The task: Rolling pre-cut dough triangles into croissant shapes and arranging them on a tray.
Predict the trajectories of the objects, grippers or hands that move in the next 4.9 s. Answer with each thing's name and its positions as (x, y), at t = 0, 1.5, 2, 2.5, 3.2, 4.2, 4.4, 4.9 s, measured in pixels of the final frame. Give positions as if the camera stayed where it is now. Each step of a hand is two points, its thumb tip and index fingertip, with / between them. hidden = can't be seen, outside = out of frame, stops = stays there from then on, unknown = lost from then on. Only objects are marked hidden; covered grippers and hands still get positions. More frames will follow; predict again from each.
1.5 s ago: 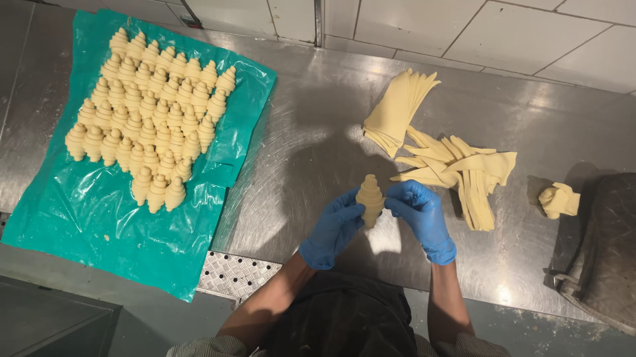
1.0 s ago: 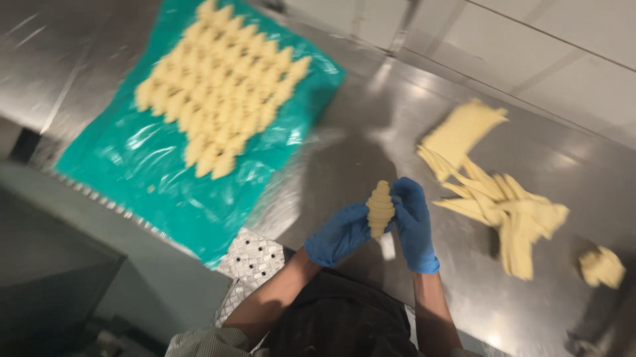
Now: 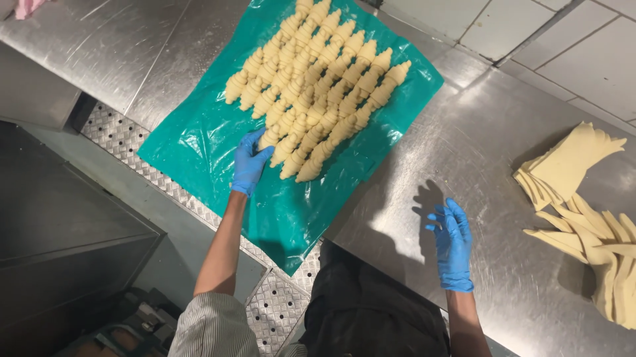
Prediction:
croissant dough piece: (624, 252) outside outside (483, 283) (442, 250) (449, 229) (455, 225) (457, 221)
left hand: (274, 150)/(265, 129) (514, 291)/(515, 278) (609, 294)/(632, 296) (473, 293)/(480, 290) (419, 264)/(429, 263) (439, 307)/(443, 263) stops
right hand: (448, 218)/(449, 201) outside outside (506, 262)/(477, 256) (463, 223)/(456, 212) (476, 188)/(468, 188) (490, 173)/(481, 174) (501, 143)/(497, 147)

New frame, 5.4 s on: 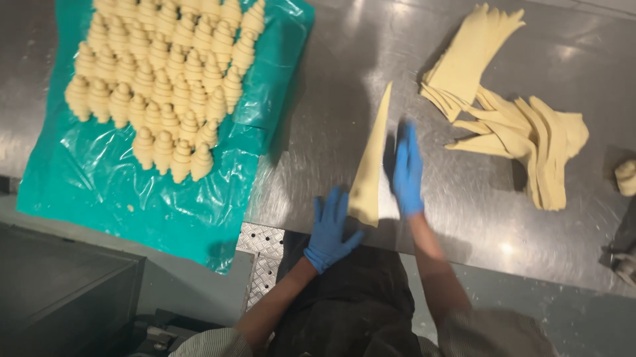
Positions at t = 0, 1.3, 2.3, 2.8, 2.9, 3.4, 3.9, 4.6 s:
croissant dough piece: (370, 169) (372, 175) (377, 167) (375, 173) (375, 172) (377, 171) (375, 169) (429, 202)
left hand: (363, 236)/(347, 197) (371, 261)/(364, 213) (376, 238)/(369, 194) (363, 209)/(367, 198) (364, 209)/(369, 194) (368, 199)/(373, 183) (372, 184)/(382, 164) (421, 208)/(429, 193)
right hand: (403, 144)/(408, 123) (354, 239)/(371, 213) (369, 222)/(375, 198) (374, 213)/(377, 195) (375, 211)/(375, 198) (375, 201)/(380, 184) (393, 185)/(413, 158) (438, 214)/(433, 168)

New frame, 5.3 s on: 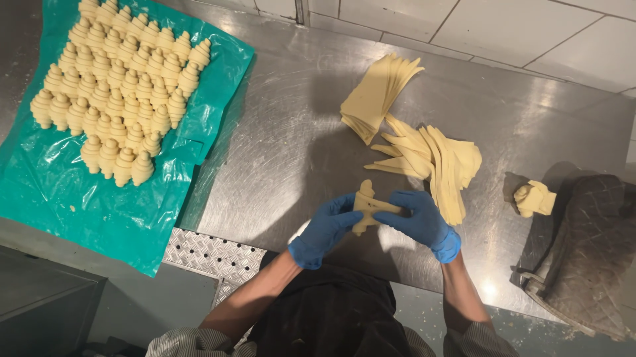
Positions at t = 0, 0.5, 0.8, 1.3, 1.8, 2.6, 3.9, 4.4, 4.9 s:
croissant dough piece: (365, 206) (382, 212) (386, 213) (386, 213) (386, 216) (375, 210) (25, 152) (41, 133) hidden
left hand: (357, 213)/(365, 199) (371, 216)/(379, 201) (375, 220)/(383, 202) (379, 220)/(386, 205) (380, 222)/(390, 205) (369, 216)/(376, 195) (105, 165)/(90, 156) (99, 159)/(89, 142) (150, 170)/(123, 166)
right hand: (377, 217)/(394, 217) (399, 222)/(408, 215) (402, 222)/(411, 218) (398, 220)/(408, 221) (398, 220)/(405, 221) (392, 212)/(390, 212) (286, 180)/(280, 175) (318, 188)/(315, 181) (471, 227)/(509, 221)

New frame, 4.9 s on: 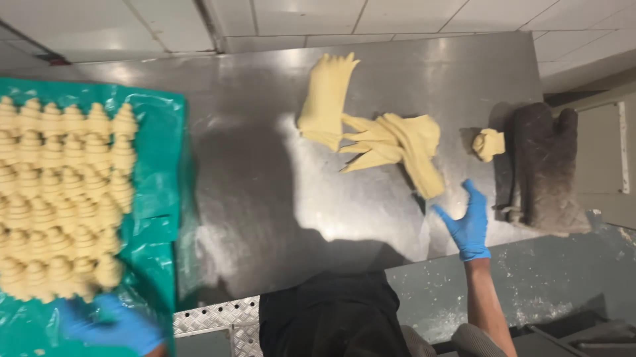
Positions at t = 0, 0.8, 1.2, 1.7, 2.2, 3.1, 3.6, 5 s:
croissant dough triangle: hidden (422, 160) (422, 162) (437, 157) (487, 145) (380, 206) (369, 204) (343, 211)
flat dough triangle: hidden (425, 158) (426, 162) (441, 156) (492, 139) (386, 197) (373, 199) (372, 199)
left hand: (97, 286)/(62, 296) (368, 231)/(364, 219) (407, 229)/(406, 216) (450, 201)/(459, 182) (439, 210)/(451, 195) (384, 232)/(371, 202) (367, 225)/(361, 201) (331, 216)/(339, 207)
right hand: (443, 199)/(472, 182) (449, 184)/(439, 172) (456, 173)/(444, 169) (456, 174)/(455, 160) (504, 142)/(500, 142) (389, 224)/(388, 210) (380, 227)/(382, 216) (390, 200)/(383, 199)

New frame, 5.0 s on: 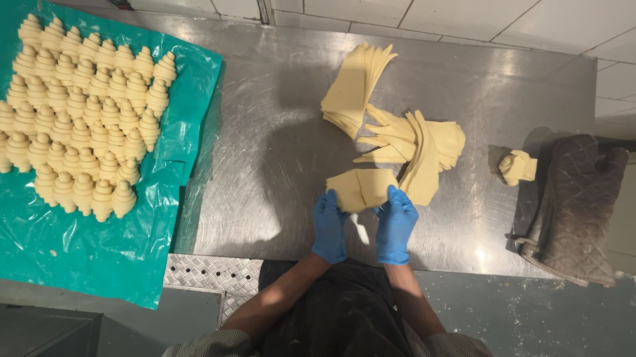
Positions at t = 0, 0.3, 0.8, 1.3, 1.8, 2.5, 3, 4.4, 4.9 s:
croissant dough triangle: (345, 191) (347, 192) (350, 188) (319, 199) (313, 195) (302, 190) (293, 187) (294, 174) (298, 177)
flat dough triangle: (376, 186) (395, 175) (473, 128) (469, 109) (438, 129) stops
left hand: (331, 192)/(342, 188) (319, 190)/(336, 184) (312, 192)/(319, 186) (294, 199)/(299, 195) (290, 202)/(300, 190) (283, 225)/(295, 217) (320, 248)/(305, 214) (304, 240)/(270, 201) (301, 249)/(282, 212)
right hand: (392, 189)/(386, 188) (426, 167)/(418, 161) (526, 108)/(514, 103) (465, 123)/(465, 116) (342, 165)/(311, 171) (300, 160)/(297, 156) (292, 158)/(289, 157) (314, 161)/(319, 141) (313, 239)/(321, 214)

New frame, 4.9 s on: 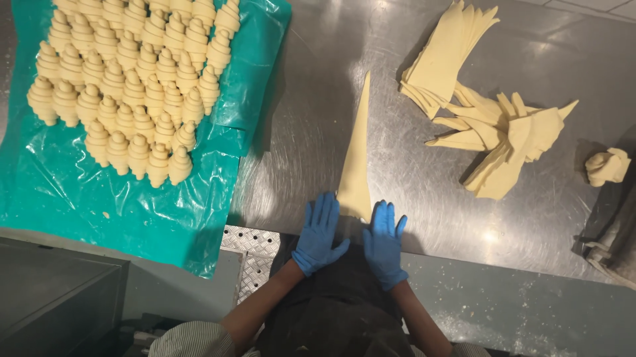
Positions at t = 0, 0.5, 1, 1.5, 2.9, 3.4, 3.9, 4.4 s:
croissant dough triangle: (356, 164) (354, 165) (352, 165) (354, 164) (353, 155) (359, 152) (365, 153) (376, 183)
left hand: (349, 240)/(336, 200) (344, 249)/(330, 211) (355, 258)/(346, 213) (356, 255)/(347, 207) (350, 191)/(352, 167) (353, 176)/(359, 156) (361, 164)/(363, 138) (374, 192)/(381, 173)
right hand: (361, 231)/(376, 206) (359, 246)/(372, 219) (340, 241)/(352, 214) (347, 236)/(355, 209) (355, 192)/(355, 176) (359, 180)/(366, 161) (361, 171)/(388, 117) (391, 200)/(388, 151)

